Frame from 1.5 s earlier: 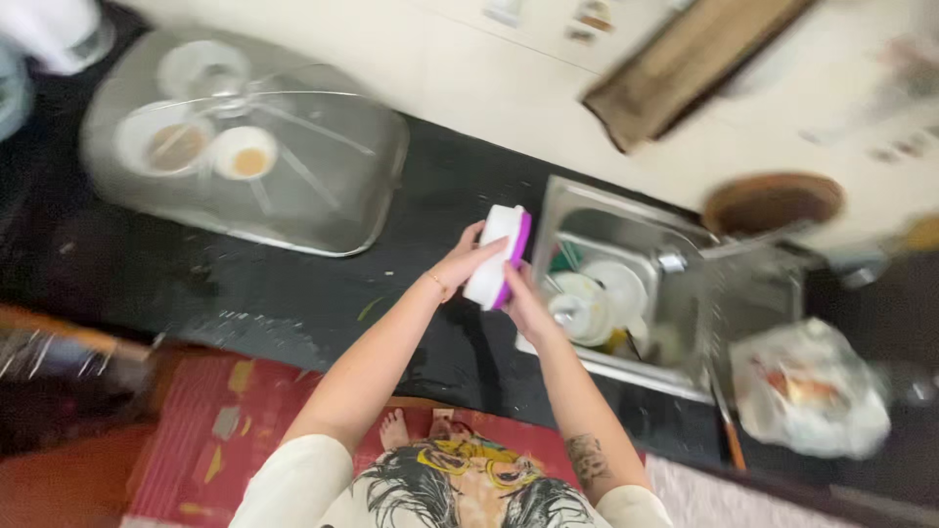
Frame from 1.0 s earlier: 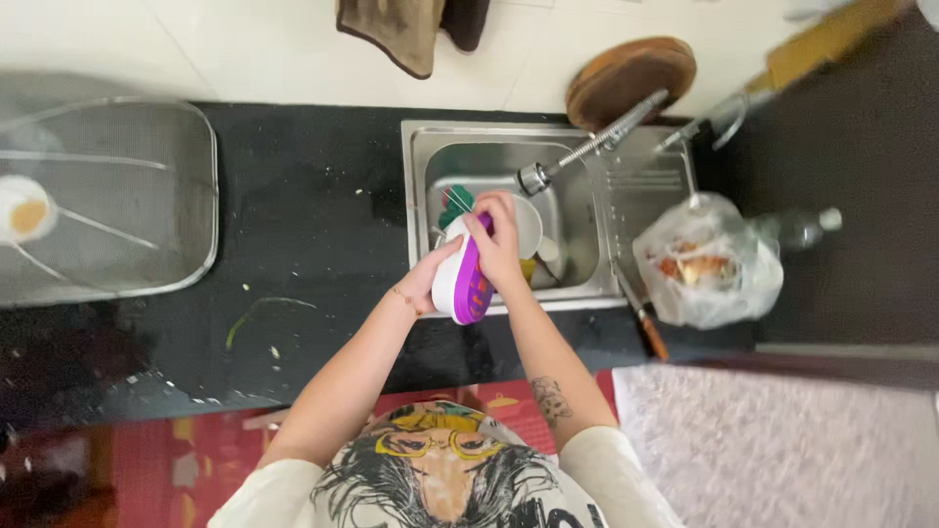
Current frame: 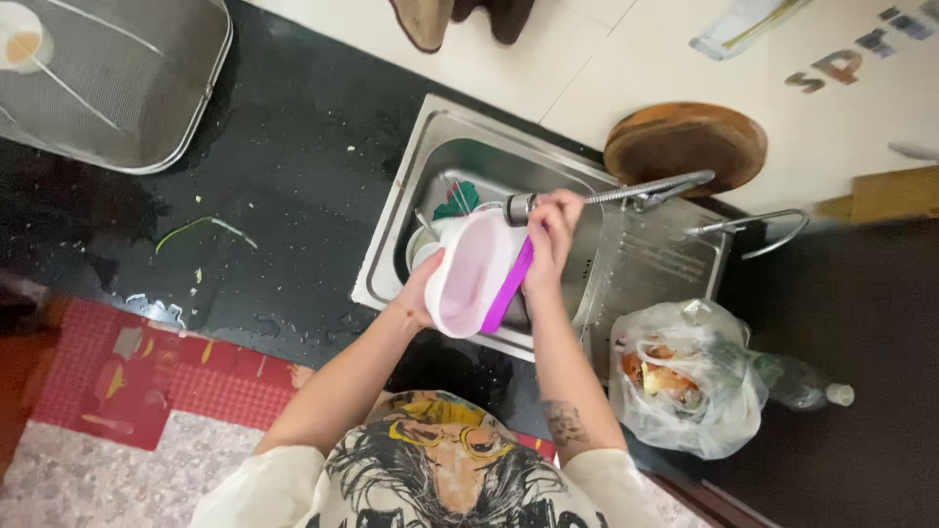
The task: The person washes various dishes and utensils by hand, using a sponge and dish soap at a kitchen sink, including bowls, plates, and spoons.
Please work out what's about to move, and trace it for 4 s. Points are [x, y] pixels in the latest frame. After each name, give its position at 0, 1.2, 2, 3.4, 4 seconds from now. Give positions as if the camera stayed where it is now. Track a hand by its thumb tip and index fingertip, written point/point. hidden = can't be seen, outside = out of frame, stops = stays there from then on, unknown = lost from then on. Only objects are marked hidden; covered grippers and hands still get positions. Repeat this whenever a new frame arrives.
white oval plastic container: [469, 274] [457, 209] [458, 206] [458, 206] [468, 216]
purple container lid: [509, 285] [540, 216] stops
left hand: [453, 244]/[486, 260] [461, 208]/[465, 218] [530, 214]/[525, 222] [478, 239]/[470, 240] [457, 231]/[466, 205]
right hand: [535, 225]/[537, 241] [600, 167]/[666, 162] [552, 223]/[533, 223] [710, 383]/[709, 380] [767, 390]/[808, 401]

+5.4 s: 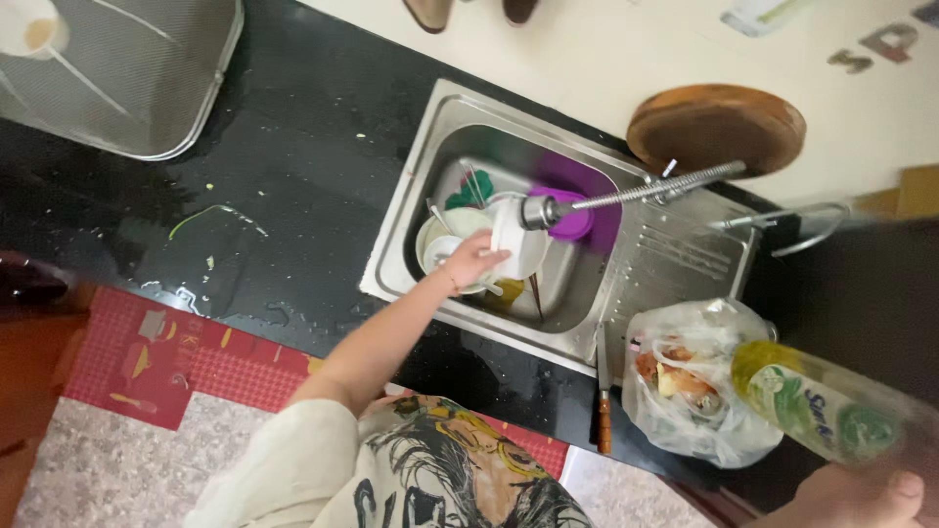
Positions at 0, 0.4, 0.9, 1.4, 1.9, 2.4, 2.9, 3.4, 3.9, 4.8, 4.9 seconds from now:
white oval plastic container: [508, 239] [471, 235] [336, 176] stops
dish soap bottle: [825, 409] [715, 352] [453, 247] [449, 131] [442, 151] [445, 218] [699, 282] [711, 267] stops
yellow and green sponge: [508, 292] [508, 292] [508, 292] [508, 292] [508, 292] [508, 292] [508, 292] [508, 292] [514, 283] [477, 214] [480, 217]
left hand: [510, 259]/[516, 249] [466, 262]/[474, 256] [373, 236]/[386, 198] [302, 240]/[295, 217] [308, 240]/[305, 223] [380, 268]/[383, 252] [491, 207]/[495, 211] [499, 198]/[499, 220] [476, 235]/[478, 241] [391, 243]/[397, 242] [353, 229]/[352, 227]
right hand: [917, 495]/[915, 439] [798, 401]/[838, 378] [404, 243]/[430, 207] [389, 167]/[391, 160] [385, 176]/[389, 160] [418, 236]/[444, 195] [689, 264]/[754, 284] [746, 257]/[839, 290] [500, 282]/[517, 278] [497, 190]/[495, 195] [512, 190]/[497, 210]

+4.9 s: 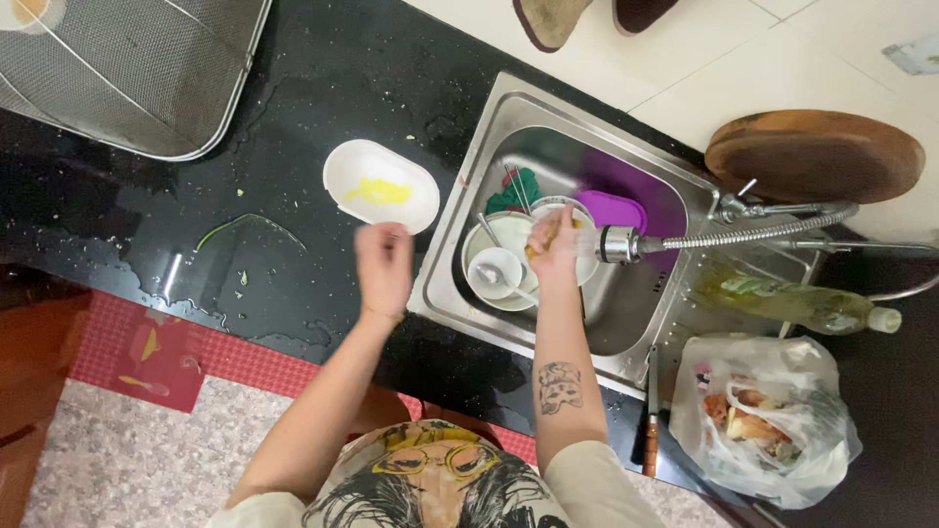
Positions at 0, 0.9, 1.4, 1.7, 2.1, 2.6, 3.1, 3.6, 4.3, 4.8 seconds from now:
white oval plastic container: [381, 186] [434, 204] [441, 205] [441, 210] [440, 205] [444, 213] [439, 204] [432, 201] stops
yellow and green sponge: [546, 235] [419, 201] [413, 193] [409, 200] [427, 212] [424, 212] [422, 213] [524, 261] [606, 316] [579, 299]
small white bowl: [494, 273] [494, 273] [494, 273] [494, 273] [494, 273] [494, 273] [494, 273] [494, 273] [490, 263] [532, 293]
left hand: [403, 239]/[402, 236] [391, 205]/[384, 209] [397, 198]/[389, 204] [399, 196]/[391, 205] [396, 195]/[391, 207] [405, 187]/[391, 204] [403, 176]/[386, 194] [468, 254]/[462, 251] [509, 294]/[498, 302] [532, 264]/[526, 267]
right hand: [573, 200]/[557, 220] [419, 220]/[436, 209] [429, 215]/[435, 200] [423, 223]/[431, 205] [427, 222]/[431, 216] [402, 210]/[407, 205] [428, 222]/[435, 223] [526, 256]/[527, 232] [635, 289]/[604, 308] [589, 283]/[583, 276]

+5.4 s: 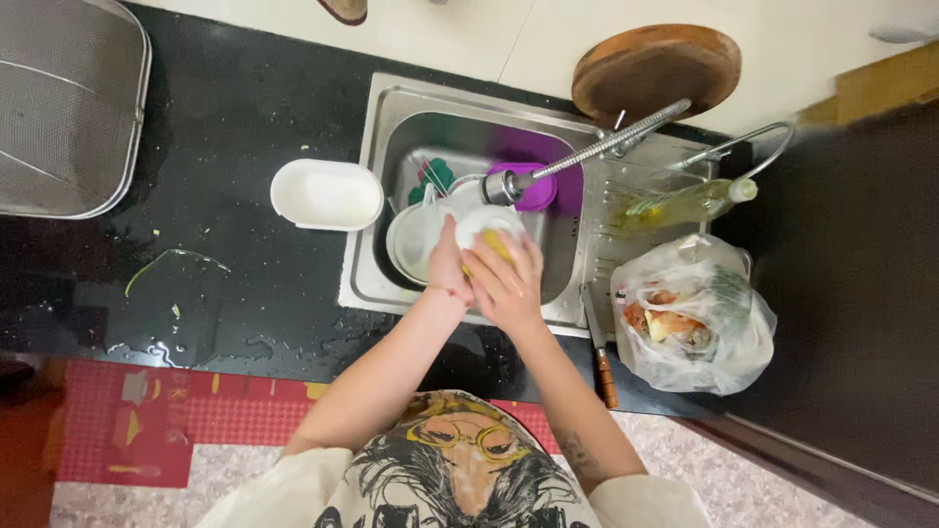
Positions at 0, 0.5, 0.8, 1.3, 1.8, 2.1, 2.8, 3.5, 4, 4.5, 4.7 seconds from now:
yellow and green sponge: [491, 246] [466, 250] [452, 252] [442, 245] [496, 254] [504, 265] [514, 280] [514, 289] [517, 290] [512, 294] [525, 285]
small white bowl: [487, 235] [477, 253] [457, 257] [442, 228] [349, 136] [311, 108] stops
left hand: [461, 218]/[479, 236] [478, 215]/[507, 233] [460, 221]/[484, 229] [434, 207]/[470, 217] [345, 136]/[339, 140] [304, 105]/[286, 98] [459, 207]/[460, 209] [469, 307]/[453, 277] [441, 263]/[422, 231] [476, 292]/[455, 270] [465, 266]/[458, 253]
right hand: [481, 275]/[472, 254] [463, 269]/[473, 266] [461, 271]/[456, 261] [448, 276]/[445, 258] [482, 260]/[501, 253] [495, 272]/[509, 271] [503, 284]/[519, 287] [504, 291]/[518, 294] [506, 294]/[521, 296] [503, 299]/[517, 303] [521, 295]/[526, 296]

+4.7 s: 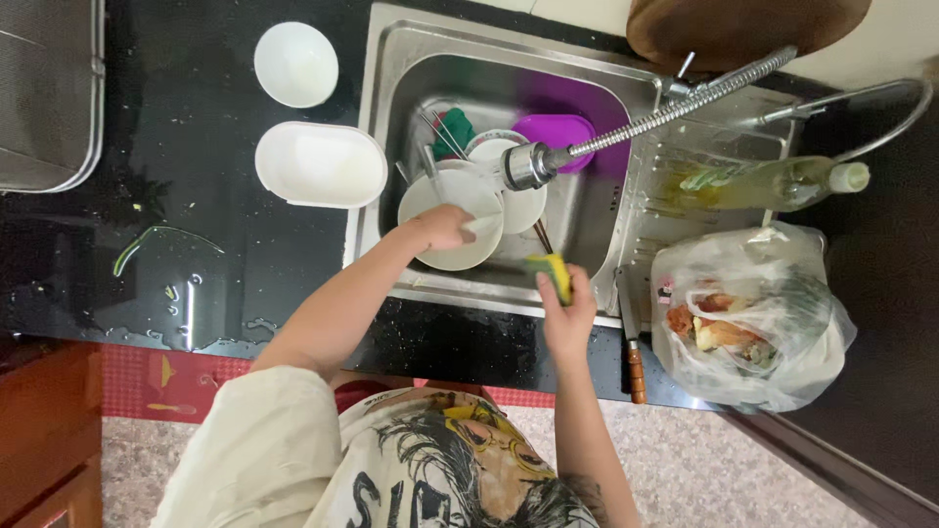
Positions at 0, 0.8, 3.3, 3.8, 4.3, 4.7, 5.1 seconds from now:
yellow and green sponge: [553, 274] [522, 181] hidden [521, 149] [545, 210] [546, 227] [561, 253]
floral plate: [450, 217] [541, 243] hidden [453, 109] [490, 157] [256, 79] [181, 78]
left hand: [486, 245]/[479, 227] [493, 229]/[508, 224] unknown
right hand: [548, 285]/[553, 286] [524, 229]/[511, 203] unknown

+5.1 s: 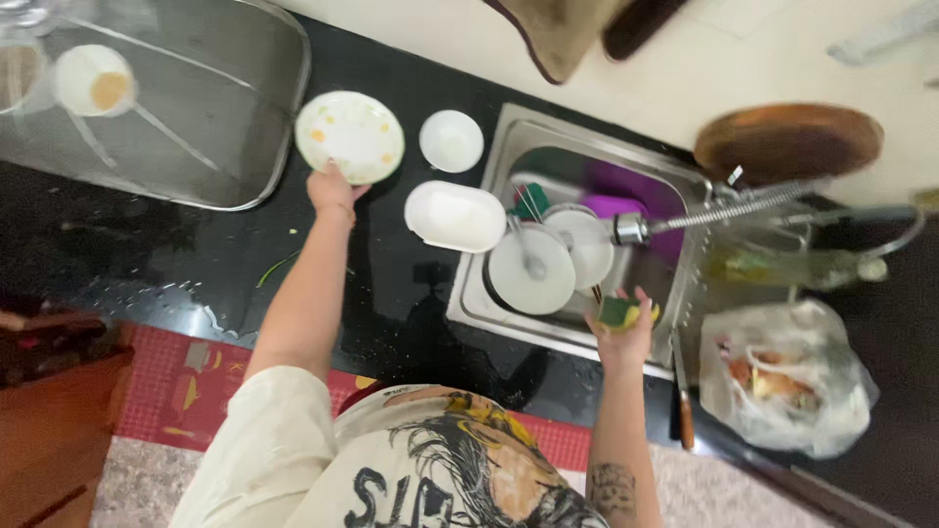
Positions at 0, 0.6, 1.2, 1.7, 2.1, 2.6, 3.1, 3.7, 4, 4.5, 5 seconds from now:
yellow and green sponge: [627, 312] [646, 320] [648, 331] [620, 309] [622, 310] [631, 291] [642, 270] [578, 257] [618, 242] [641, 254] [600, 254]
floral plate: [349, 138] [372, 127] stops
large white bowl: [530, 270] [530, 270] [528, 262] [556, 275] [595, 282] [608, 295] [591, 307] [619, 300] [622, 296] [637, 314] [620, 326]
left hand: [325, 154]/[327, 159] [411, 204]/[404, 188] [540, 307]/[533, 306] [545, 244]/[534, 265] [573, 254]/[561, 252] [646, 362]/[613, 352] [564, 286]/[569, 291] [581, 271]/[568, 250] [582, 265]/[575, 245] [605, 268]/[606, 271] [609, 290]/[604, 251]
right hand: [649, 303]/[637, 298] [693, 332]/[665, 304] [688, 336]/[658, 314] [653, 299]/[627, 292] [653, 291]/[621, 290] [625, 321]/[618, 308] [631, 294]/[628, 267] [565, 272]/[570, 266] [594, 277]/[604, 261] [636, 262]/[645, 234] [609, 269]/[604, 249]

